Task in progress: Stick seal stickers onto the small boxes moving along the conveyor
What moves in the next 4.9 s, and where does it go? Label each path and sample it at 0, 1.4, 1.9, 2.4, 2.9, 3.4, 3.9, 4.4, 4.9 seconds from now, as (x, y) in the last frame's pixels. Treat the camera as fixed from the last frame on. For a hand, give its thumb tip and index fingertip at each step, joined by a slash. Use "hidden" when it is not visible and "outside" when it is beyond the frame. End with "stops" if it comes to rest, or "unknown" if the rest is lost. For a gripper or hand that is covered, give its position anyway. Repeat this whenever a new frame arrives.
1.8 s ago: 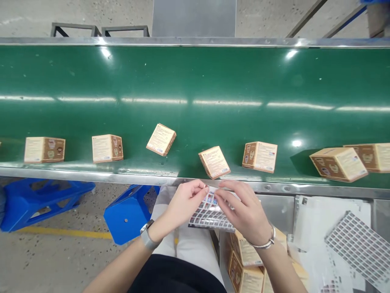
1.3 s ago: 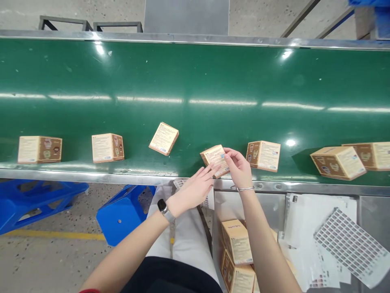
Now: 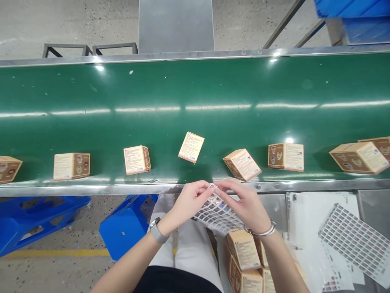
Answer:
sheet of holographic seal stickers: (218, 213) (196, 191) (205, 191) (219, 186) (204, 219) (205, 221) (202, 214) (200, 183) (208, 181)
small tan and brown box: (191, 147) (222, 142) (233, 142) (319, 138) stops
small tan and brown box: (137, 160) (137, 160) (137, 160) (137, 160) (137, 160) (137, 160) (137, 160) (233, 156) (245, 153)
left hand: (215, 188)/(213, 198) (211, 174)/(209, 180) (221, 173)/(223, 177) (205, 163)/(202, 172) (210, 201)/(209, 205) (213, 202)/(212, 210) (214, 185)/(213, 193) (228, 182)/(225, 187) (236, 181)/(234, 187)
right hand: (216, 191)/(213, 188) (231, 147)/(229, 151) (241, 144)/(247, 150) (238, 190)/(238, 181) (214, 206)/(214, 201) (222, 203)/(219, 201) (240, 182)/(238, 185) (242, 152)/(240, 156) (250, 152)/(253, 153)

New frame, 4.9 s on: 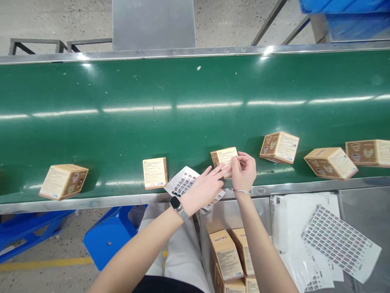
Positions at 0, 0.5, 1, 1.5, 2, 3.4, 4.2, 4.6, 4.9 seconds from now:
sheet of holographic seal stickers: (192, 187) (218, 209) (199, 231) (193, 238) (186, 215) (187, 238) (148, 231) (152, 204) (157, 204)
small tan and brown box: (224, 160) (291, 156) stops
small tan and brown box: (64, 181) (64, 181) (64, 181) (64, 181) (64, 181) (64, 181) (64, 181) (170, 174) (176, 171)
left hand: (220, 187)/(219, 192) (229, 187)/(229, 197) (203, 205)/(206, 212) (199, 205)/(203, 215) (198, 197)/(196, 205) (191, 207)/(190, 213) (154, 200)/(155, 209) (166, 203)/(164, 206) (172, 201)/(171, 204)
right hand: (233, 157)/(237, 157) (230, 196)/(228, 183) (210, 204)/(207, 196) (210, 207)/(205, 207) (222, 168)/(222, 169) (195, 206)/(197, 211) (174, 207)/(168, 208) (191, 174)/(192, 176) (196, 174)/(197, 177)

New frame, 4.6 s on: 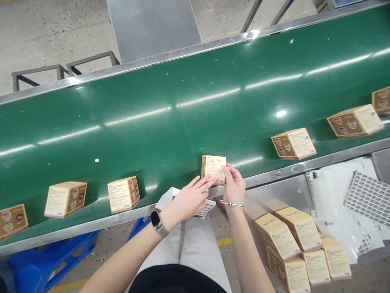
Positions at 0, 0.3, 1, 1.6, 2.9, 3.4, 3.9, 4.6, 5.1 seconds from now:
sheet of holographic seal stickers: (192, 203) (196, 202) (214, 198) (205, 227) (187, 212) (199, 211) (215, 214) (196, 239) (182, 213)
small tan and brown box: (214, 169) (220, 165) (236, 161) (282, 161) stops
small tan and brown box: (124, 195) (124, 195) (124, 195) (124, 195) (170, 186) (188, 179) (243, 167) stops
left hand: (206, 199)/(204, 202) (211, 196)/(209, 200) (228, 190)/(226, 195) (197, 209)/(197, 218) (189, 204)/(190, 209) (203, 201)/(204, 205) (209, 200)/(211, 209) (191, 216)/(190, 230) (179, 200)/(179, 206)
right hand: (225, 166)/(223, 168) (230, 165)/(229, 168) (255, 158)/(258, 159) (210, 203)/(211, 210) (199, 169)/(201, 170) (210, 166)/(214, 167) (224, 170)/(227, 165) (194, 210)/(194, 215) (201, 169)/(203, 169)

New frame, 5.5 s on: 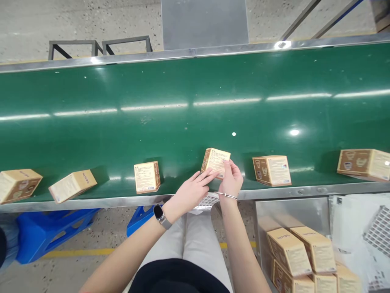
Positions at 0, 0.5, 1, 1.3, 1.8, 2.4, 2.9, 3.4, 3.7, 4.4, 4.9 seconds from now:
sheet of holographic seal stickers: (204, 202) (210, 202) (226, 207) (222, 236) (207, 232) (202, 214) (210, 208) (220, 209) (226, 208) (217, 226) (205, 226)
small tan and brown box: (216, 163) (230, 159) (326, 171) stops
small tan and brown box: (147, 177) (147, 177) (147, 177) (147, 177) (147, 177) (147, 177) (212, 173) (225, 172) (233, 170) (255, 183) (255, 183)
left hand: (207, 192)/(203, 194) (218, 192)/(213, 194) (226, 193)/(222, 200) (216, 209)/(211, 211) (204, 211)/(202, 222) (192, 205)/(193, 210) (207, 201)/(207, 207) (218, 200)/(216, 207) (225, 199)/(224, 205) (211, 210)/(214, 216) (202, 206)/(202, 215)
right hand: (226, 161)/(224, 163) (234, 160)/(236, 164) (260, 168)/(262, 168) (221, 202)/(224, 210) (208, 208)/(204, 207) (212, 179)/(212, 180) (224, 168)/(224, 171) (233, 168)/(234, 170) (240, 163)/(246, 167) (226, 206)/(225, 212) (210, 208)/(203, 211)

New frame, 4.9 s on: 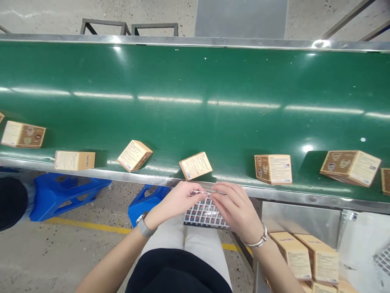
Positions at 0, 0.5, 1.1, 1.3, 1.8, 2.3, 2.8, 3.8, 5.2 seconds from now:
sheet of holographic seal stickers: (206, 212) (196, 211) (205, 192) (206, 193) (220, 197) (232, 220) (215, 211) (204, 199) (236, 199)
small tan and brown box: (196, 166) (202, 160) (206, 161) (209, 160) (228, 163) (336, 175) stops
small tan and brown box: (135, 155) (135, 155) (135, 155) (135, 155) (135, 155) (135, 155) (135, 155) (205, 162) (269, 167)
left hand: (206, 194)/(204, 202) (186, 202)/(188, 209) (204, 190)/(204, 193) (205, 190)/(203, 196) (220, 191)/(218, 198) (223, 194)/(223, 199) (210, 194)/(208, 205) (203, 195)/(204, 201) (230, 190)/(223, 202)
right hand: (214, 196)/(207, 198) (210, 163)/(224, 148) (215, 155)/(216, 159) (218, 156)/(218, 158) (233, 155)/(243, 155) (231, 195)/(230, 200) (222, 195)/(217, 199) (217, 159)/(218, 159) (240, 184)/(238, 179)

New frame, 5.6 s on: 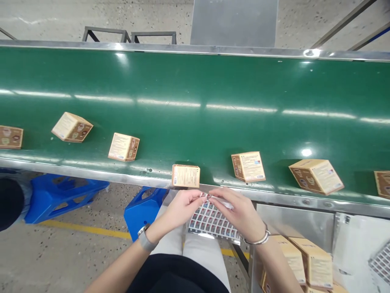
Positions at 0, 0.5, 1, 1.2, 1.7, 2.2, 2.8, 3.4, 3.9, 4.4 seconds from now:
sheet of holographic seal stickers: (213, 220) (198, 226) (195, 218) (192, 203) (202, 204) (211, 207) (219, 208) (221, 226) (214, 219) (204, 195)
small tan and brown box: (186, 176) (186, 176) (186, 176) (202, 165) (215, 167) (227, 167) (242, 168) (268, 172) stops
small tan and brown box: (124, 147) (124, 147) (124, 147) (124, 147) (124, 147) (124, 147) (124, 147) (124, 147) (124, 147) (214, 156)
left hand: (209, 197)/(199, 208) (192, 196)/(185, 206) (190, 200)/(186, 210) (202, 198)/(197, 206) (213, 198)/(210, 203) (223, 200)/(221, 205) (235, 201)/(230, 206) (221, 199)/(214, 211) (209, 197)/(207, 205) (211, 189)/(208, 195)
right hand: (213, 197)/(208, 195) (206, 199)/(204, 201) (217, 173)/(222, 164) (218, 163)/(218, 164) (224, 164)/(223, 166) (236, 165)/(234, 167) (254, 160)/(258, 164) (220, 197)/(216, 194) (210, 200)/(207, 203) (226, 155)/(224, 159)

